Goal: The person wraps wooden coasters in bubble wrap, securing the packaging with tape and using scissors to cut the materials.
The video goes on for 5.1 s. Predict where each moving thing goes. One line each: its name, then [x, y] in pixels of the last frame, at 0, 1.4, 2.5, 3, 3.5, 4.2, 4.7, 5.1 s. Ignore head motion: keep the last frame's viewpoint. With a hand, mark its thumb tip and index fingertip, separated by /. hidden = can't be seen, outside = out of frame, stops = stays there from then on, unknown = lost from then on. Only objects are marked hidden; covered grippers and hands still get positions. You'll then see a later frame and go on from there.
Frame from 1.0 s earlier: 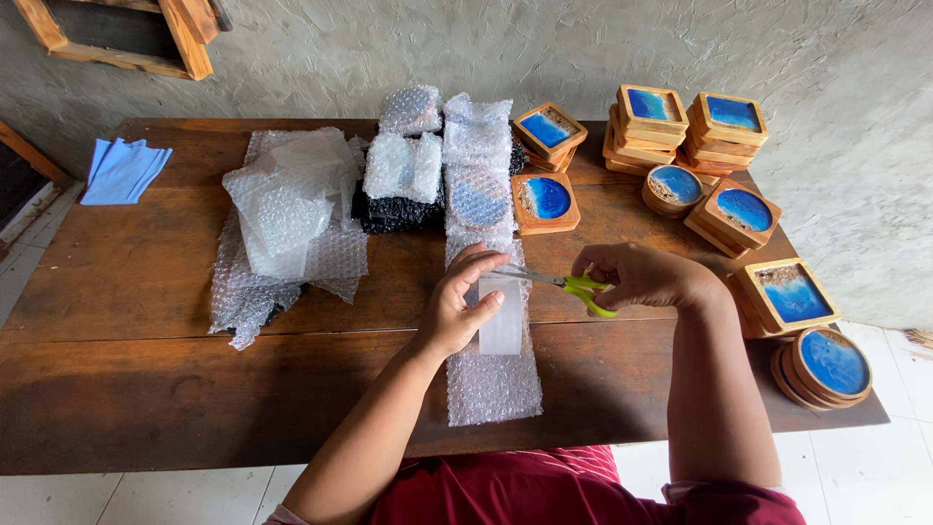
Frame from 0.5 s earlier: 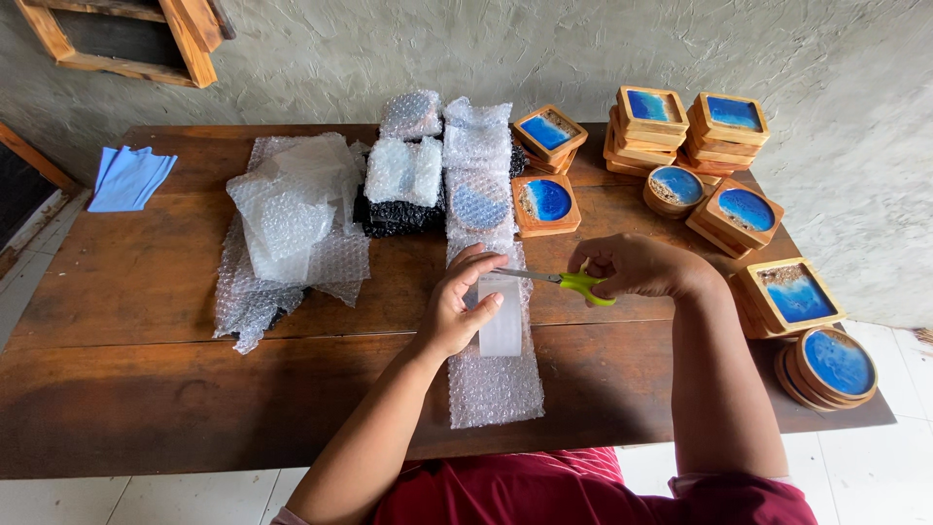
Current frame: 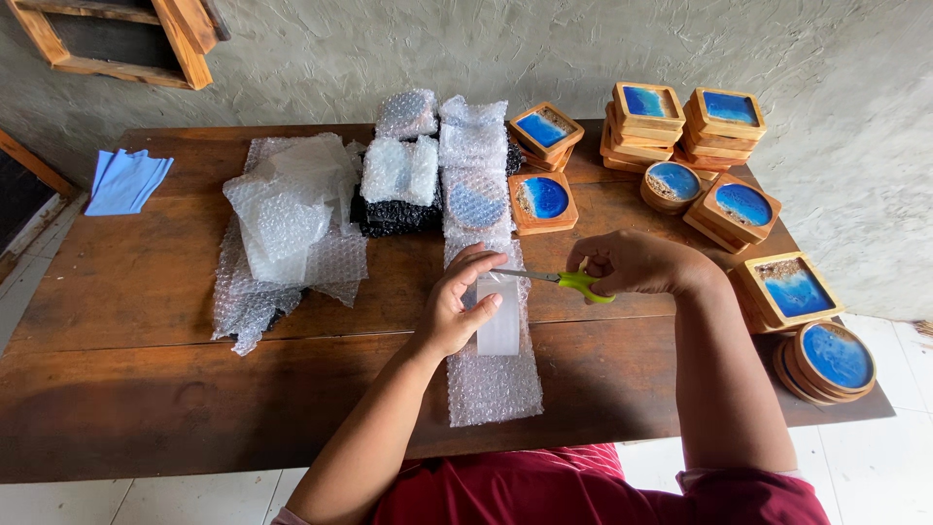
green-handled scissors: [561, 279] hidden [585, 300] stops
roll of clear tape: [497, 312] [496, 316] [449, 289] [410, 276] [428, 283] [428, 283] [428, 283] [448, 280]
round coaster in bubble wrap strip: [491, 337] [491, 337] [491, 337] [485, 326] [492, 325] [512, 325] [528, 314] [545, 319]
cut strip of clear tape: hidden [508, 251] [553, 196] [522, 229] [523, 239] [540, 211] [524, 204] [542, 208]
left hand: [500, 298]/[503, 261] [501, 298]/[484, 279] [455, 287]/[429, 253] [441, 284]/[429, 262] [468, 319]/[457, 310] [489, 335]/[476, 326] [481, 323]/[470, 297] [463, 316]/[450, 295]
right hand: [595, 290]/[574, 273] [519, 258]/[520, 258] [537, 274]/[564, 209] [510, 305]/[531, 245] [514, 299]/[527, 246] [524, 286]/[545, 231] [538, 293]/[544, 213] [557, 297]/[558, 220]

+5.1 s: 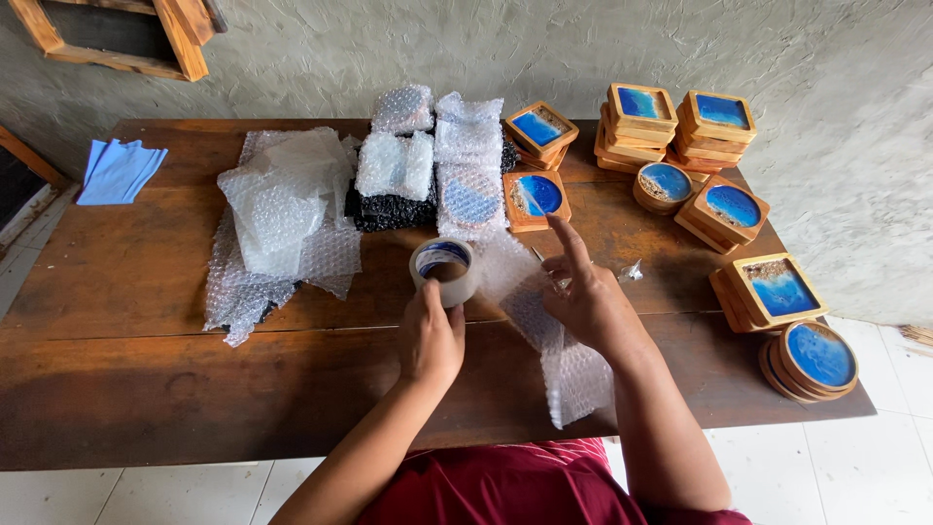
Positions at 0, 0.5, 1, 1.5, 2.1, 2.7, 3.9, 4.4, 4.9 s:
roll of clear tape: [443, 271] [422, 271] stops
round coaster in bubble wrap strip: [539, 311] [571, 301] [532, 323] [520, 321] [533, 324] [531, 322] [517, 327] [523, 330] [526, 327]
cut strip of clear tape: [538, 203] [589, 193] [549, 224] [508, 255] [517, 273] hidden hidden hidden hidden
left hand: [458, 310]/[445, 289] [437, 298]/[424, 291] [505, 309]/[491, 272] [497, 312]/[487, 298] [529, 320]/[516, 307] [529, 306]/[526, 304] [524, 302]/[523, 304] [520, 303]/[523, 306] [515, 322]/[520, 306]
right hand: [551, 292]/[554, 215] [585, 283]/[599, 205] [528, 303]/[517, 224] [532, 344]/[531, 258] [547, 323]/[536, 277] [540, 317]/[544, 301] [521, 324]/[528, 319] [521, 311]/[523, 300] [521, 299]/[525, 296]

